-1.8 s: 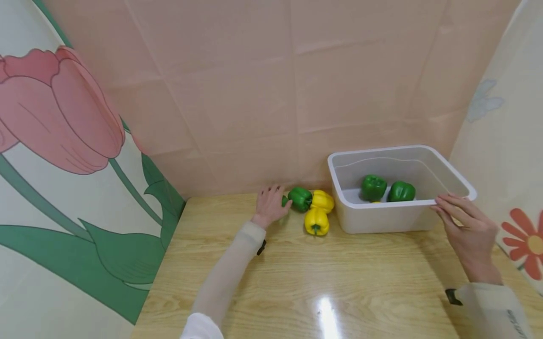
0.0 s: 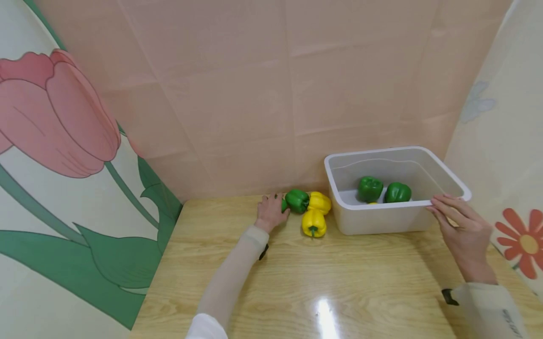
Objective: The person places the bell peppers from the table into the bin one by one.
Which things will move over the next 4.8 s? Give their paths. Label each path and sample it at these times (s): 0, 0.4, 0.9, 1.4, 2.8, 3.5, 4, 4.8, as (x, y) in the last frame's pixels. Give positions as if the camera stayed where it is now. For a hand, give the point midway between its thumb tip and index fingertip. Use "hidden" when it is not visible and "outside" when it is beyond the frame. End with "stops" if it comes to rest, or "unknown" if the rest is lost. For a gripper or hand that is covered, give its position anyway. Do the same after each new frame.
green bell pepper: (283, 205) (283, 205) (282, 203) (283, 199) (291, 189) (296, 186) (300, 180) (313, 168)
left hand: (296, 201) (296, 202) (294, 200) (297, 197) (309, 189) (315, 184) (321, 178) (334, 165)

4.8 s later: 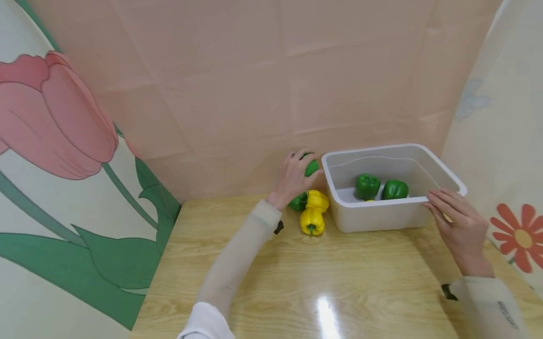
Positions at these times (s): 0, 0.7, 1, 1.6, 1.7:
green bell pepper: (311, 167) (319, 156) (324, 154) (329, 151) (331, 151)
left hand: (331, 164) (340, 153) (345, 151) (351, 149) (352, 148)

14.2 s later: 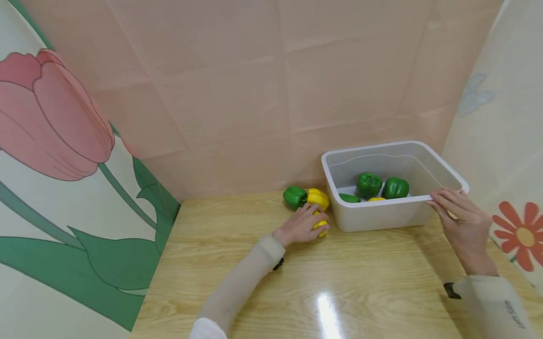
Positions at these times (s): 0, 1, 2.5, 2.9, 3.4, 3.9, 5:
yellow bell pepper: (320, 224) (316, 225) (314, 217) (315, 214) (313, 213) (315, 209) (313, 201)
left hand: (339, 225) (336, 228) (335, 218) (336, 215) (335, 214) (336, 210) (336, 200)

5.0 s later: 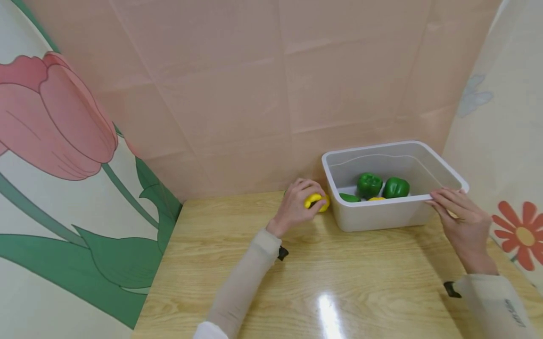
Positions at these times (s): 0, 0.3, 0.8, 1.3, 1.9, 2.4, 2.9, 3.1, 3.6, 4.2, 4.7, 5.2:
yellow bell pepper: (312, 200) (311, 196) (311, 191) (312, 188) (315, 183) (316, 180) (318, 175) (319, 173) (322, 172) (328, 172) (334, 171) (339, 171)
left hand: (335, 199) (335, 194) (335, 189) (336, 185) (338, 181) (340, 176) (342, 173) (343, 170) (345, 170) (352, 170) (359, 169) (363, 170)

